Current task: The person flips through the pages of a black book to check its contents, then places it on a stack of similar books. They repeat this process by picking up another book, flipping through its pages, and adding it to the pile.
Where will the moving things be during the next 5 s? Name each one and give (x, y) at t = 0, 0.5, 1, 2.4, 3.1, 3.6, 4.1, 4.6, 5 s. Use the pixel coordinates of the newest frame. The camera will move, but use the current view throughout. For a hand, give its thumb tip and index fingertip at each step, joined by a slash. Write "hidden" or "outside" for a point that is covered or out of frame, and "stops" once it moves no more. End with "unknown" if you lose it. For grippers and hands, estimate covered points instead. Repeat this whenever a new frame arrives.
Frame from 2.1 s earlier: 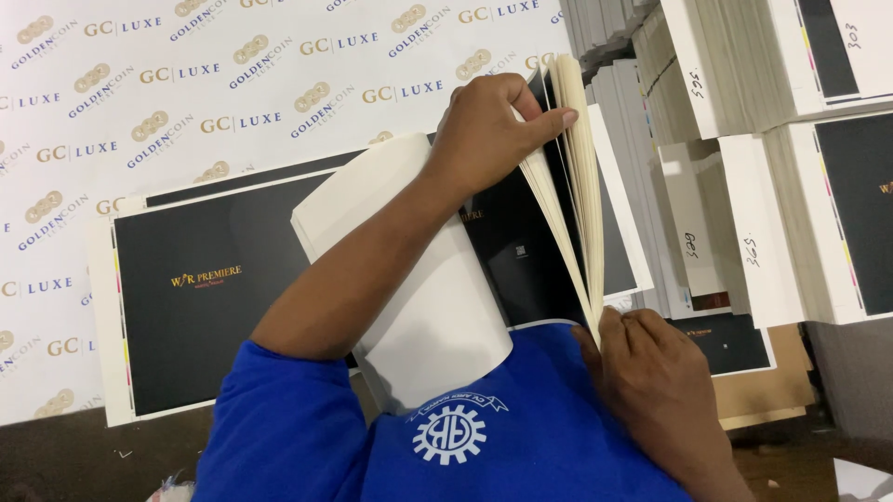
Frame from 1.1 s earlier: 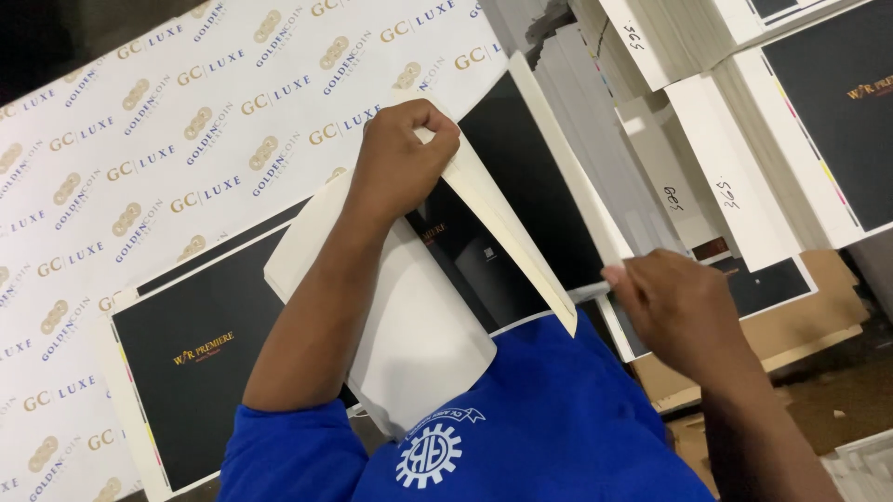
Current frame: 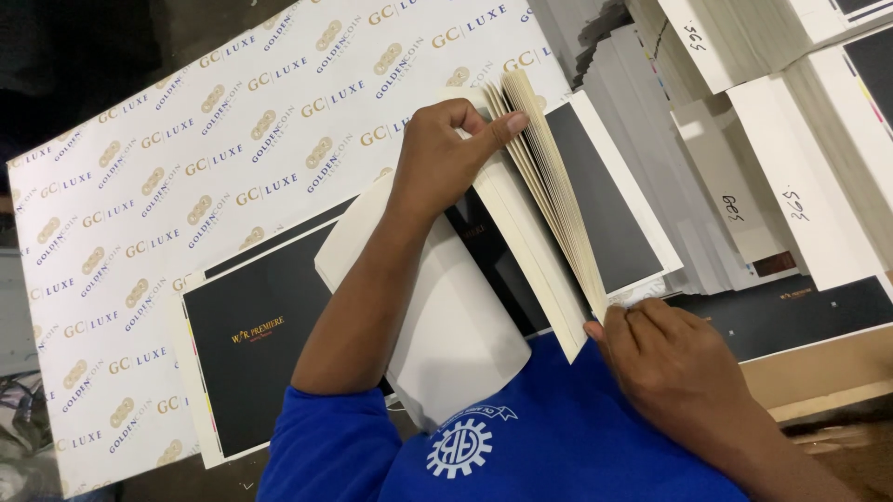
left hand: (522, 126)/(479, 152) (522, 125)/(481, 148) (519, 116)/(479, 150) (516, 121)/(480, 142) (512, 124)/(484, 134) (511, 110)/(476, 145) (507, 123)/(483, 136) (505, 125)/(483, 132) (498, 112)/(468, 140)
right hand: (596, 331)/(616, 315) (597, 327)/(615, 316) (585, 340)/(602, 325) (584, 338)/(601, 321) (591, 336)/(606, 317) (582, 341)/(596, 323) (582, 337)/(597, 319) (588, 330)/(601, 315) (575, 341)/(590, 323)

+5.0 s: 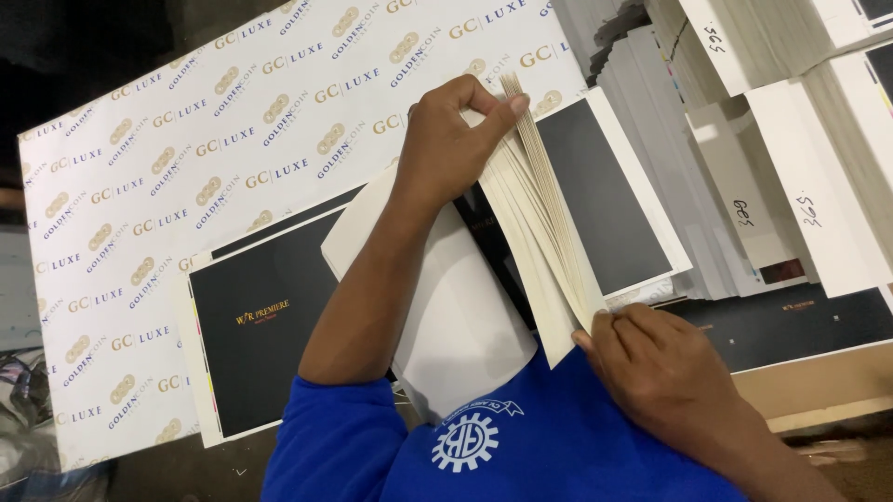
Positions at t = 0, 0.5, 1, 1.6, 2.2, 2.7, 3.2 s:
left hand: (521, 105)/(488, 132) (518, 115)/(493, 126) (520, 117)/(492, 124) (518, 119)/(495, 123) (517, 120)/(494, 124) (502, 130)/(502, 124) (472, 107)/(470, 112)
right hand: (583, 341)/(600, 324) (587, 337)/(602, 318) (587, 336)/(602, 319) (586, 338)/(601, 319) (592, 338)/(605, 317) (607, 329)/(619, 311) (556, 335)/(573, 227)

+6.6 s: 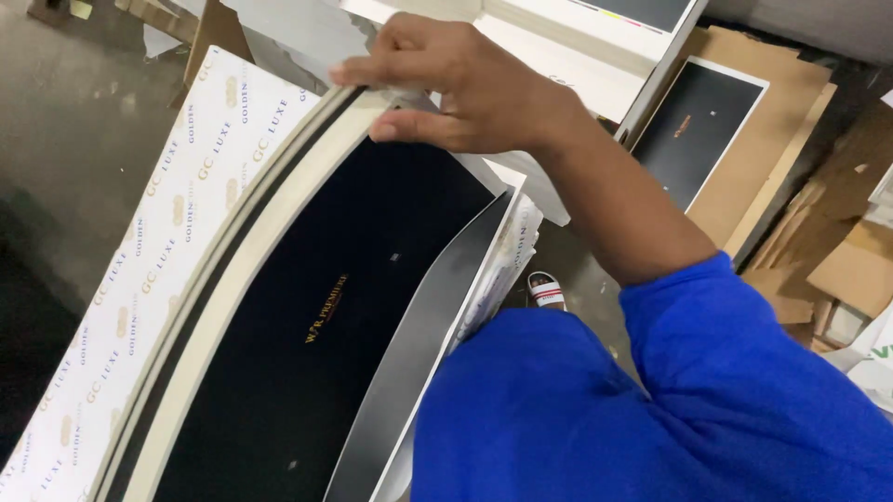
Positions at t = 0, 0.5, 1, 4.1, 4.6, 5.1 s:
stack of black printed sheets: (244, 363) (252, 394) (236, 405) (811, 103) (764, 42) outside
right hand: (372, 132)/(343, 67) (418, 97)/(376, 2) (403, 83)/(387, 61) outside outside outside

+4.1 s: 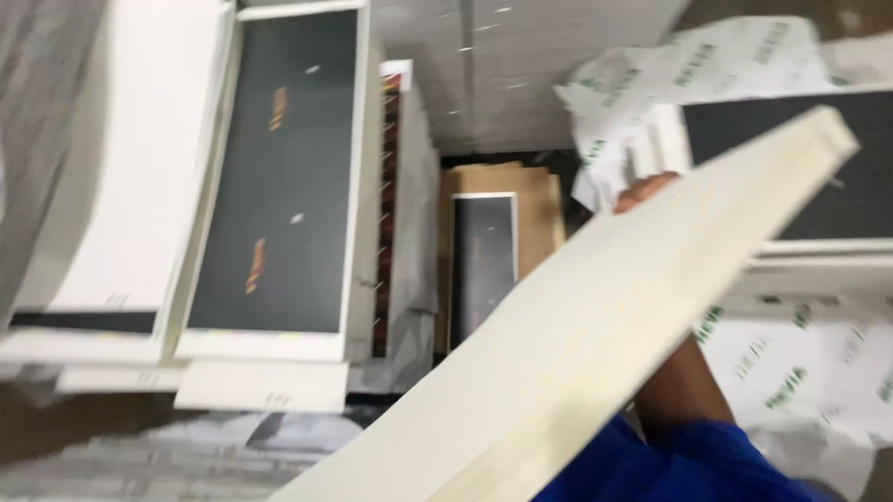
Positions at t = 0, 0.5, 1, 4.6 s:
stack of black printed sheets: (544, 376) (495, 255) (330, 115) (272, 148)
right hand: (662, 210)/(626, 189) (570, 70)/(560, 65) outside unknown

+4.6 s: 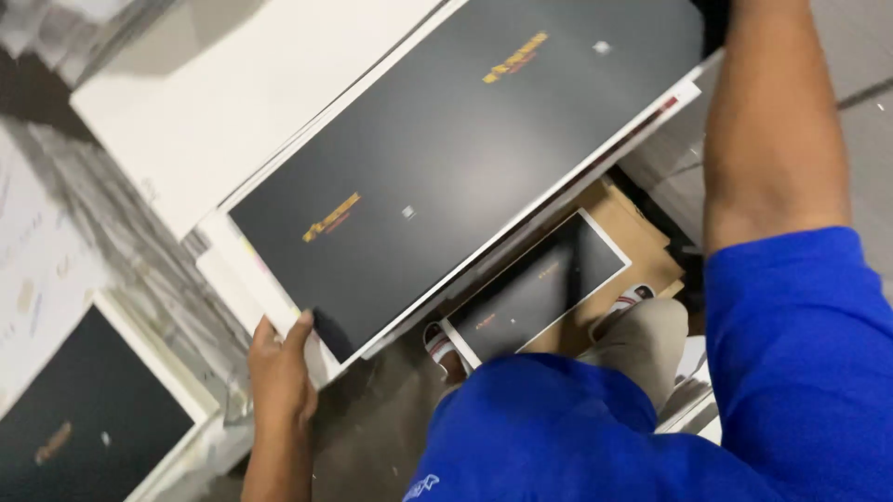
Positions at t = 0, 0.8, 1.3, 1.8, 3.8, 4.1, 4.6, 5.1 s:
stack of black printed sheets: (446, 160) (449, 142) (475, 132) (476, 110) outside stops
left hand: (304, 323)/(298, 313) (255, 297)/(250, 293) (267, 278)/(267, 276) (276, 267)/(279, 268) unknown

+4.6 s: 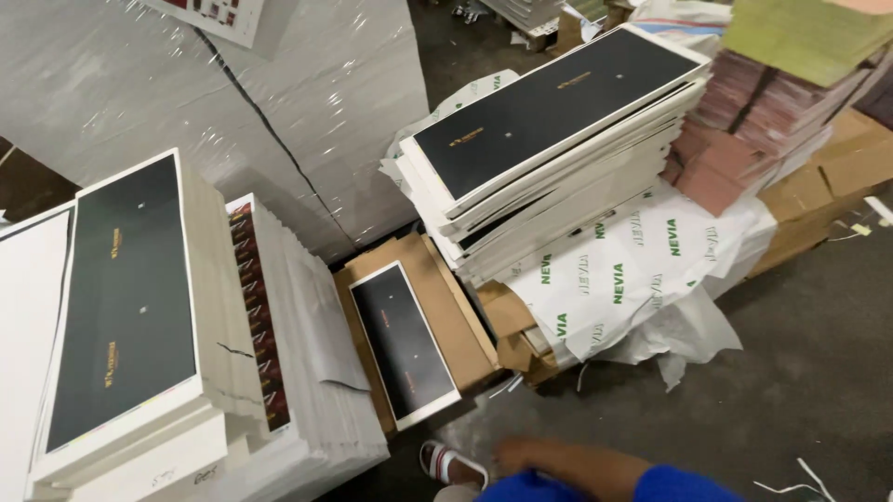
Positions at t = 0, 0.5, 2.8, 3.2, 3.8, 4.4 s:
right hand: (496, 473)/(503, 468) (703, 493)/(704, 490) unknown

